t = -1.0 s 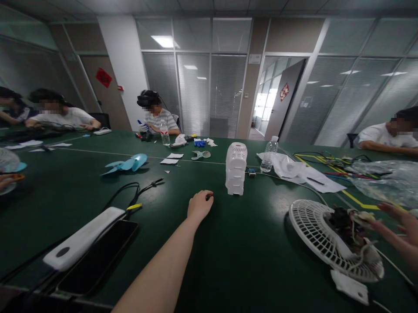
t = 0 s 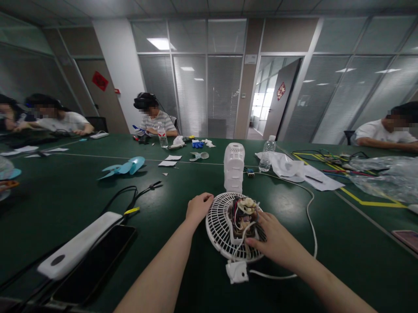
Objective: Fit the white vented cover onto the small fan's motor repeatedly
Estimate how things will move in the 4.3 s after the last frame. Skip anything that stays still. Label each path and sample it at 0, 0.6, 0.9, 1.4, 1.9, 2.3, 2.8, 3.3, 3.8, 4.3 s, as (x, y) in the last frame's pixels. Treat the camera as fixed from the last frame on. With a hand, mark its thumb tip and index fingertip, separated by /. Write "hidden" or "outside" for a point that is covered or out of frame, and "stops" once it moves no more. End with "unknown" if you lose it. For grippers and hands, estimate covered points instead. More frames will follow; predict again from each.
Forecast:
white vented motor cover: (234, 156) (234, 156) (234, 156) (234, 156) (242, 151) (251, 187) (240, 200) (240, 204) stops
small fan with white grille and motor: (238, 224) (232, 220) (232, 218) (231, 217) (232, 217) (232, 220) (232, 230) (234, 230) (235, 234) (236, 239)
right hand: (248, 239)/(249, 212) (257, 207)/(247, 199) (244, 167)/(248, 153) (231, 161)/(238, 143) (240, 158)/(252, 140) (251, 202)/(269, 178) (240, 217)/(254, 189) (239, 221)/(252, 192) (240, 223)/(252, 194) (242, 224)/(251, 196)

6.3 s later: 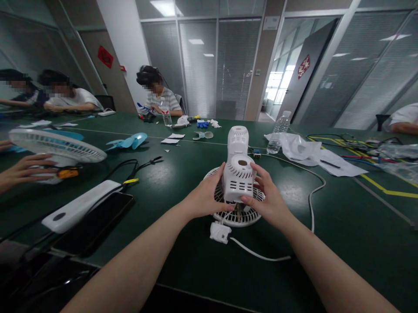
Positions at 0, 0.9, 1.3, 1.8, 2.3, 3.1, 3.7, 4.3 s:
right hand: (241, 196)/(250, 164) (242, 196)/(252, 164) (241, 193)/(254, 161) (243, 192)/(253, 162) (246, 189)/(256, 160) (249, 191)/(257, 163) (245, 198)/(257, 169) (242, 198)/(256, 168)

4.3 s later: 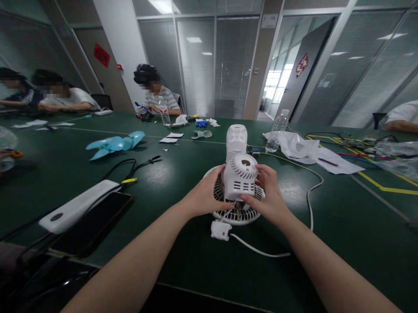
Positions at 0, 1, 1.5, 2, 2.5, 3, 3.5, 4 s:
right hand: (241, 196)/(255, 166) (240, 185)/(259, 154) (243, 196)/(253, 160) (241, 198)/(253, 163) (243, 197)/(254, 164) (243, 196)/(254, 161) (244, 189)/(254, 158) (242, 189)/(253, 157)

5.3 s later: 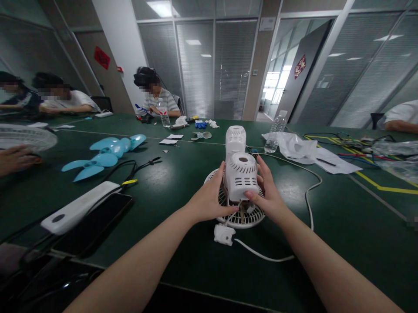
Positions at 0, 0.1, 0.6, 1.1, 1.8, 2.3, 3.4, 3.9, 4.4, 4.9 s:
right hand: (245, 193)/(257, 158) (245, 194)/(255, 159) (243, 196)/(254, 164) (245, 197)/(254, 164) (247, 193)/(254, 161) (249, 187)/(258, 155) (243, 197)/(251, 162) (241, 199)/(249, 164) (244, 199)/(249, 163) (243, 202)/(250, 162)

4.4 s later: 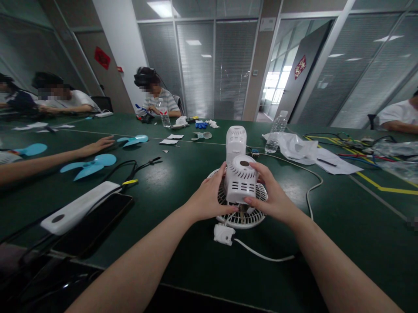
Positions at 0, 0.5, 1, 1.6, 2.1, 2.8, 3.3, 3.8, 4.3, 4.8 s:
left hand: (237, 210)/(224, 161) (237, 210)/(227, 161) (236, 208)/(225, 162) (236, 209)/(225, 162) (236, 210)/(225, 163) (236, 206)/(224, 162) (236, 207)/(229, 167) stops
right hand: (245, 200)/(250, 164) (244, 202)/(251, 162) (241, 193)/(257, 159) (242, 200)/(253, 164) (245, 203)/(253, 171) (245, 200)/(253, 162) stops

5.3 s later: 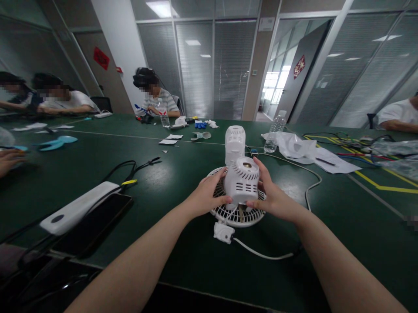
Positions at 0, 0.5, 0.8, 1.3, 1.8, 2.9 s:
left hand: (233, 199)/(229, 166) (233, 197)/(229, 169) (233, 196)/(229, 168) (232, 195)/(229, 167) (234, 201)/(228, 167) (236, 207)/(229, 169)

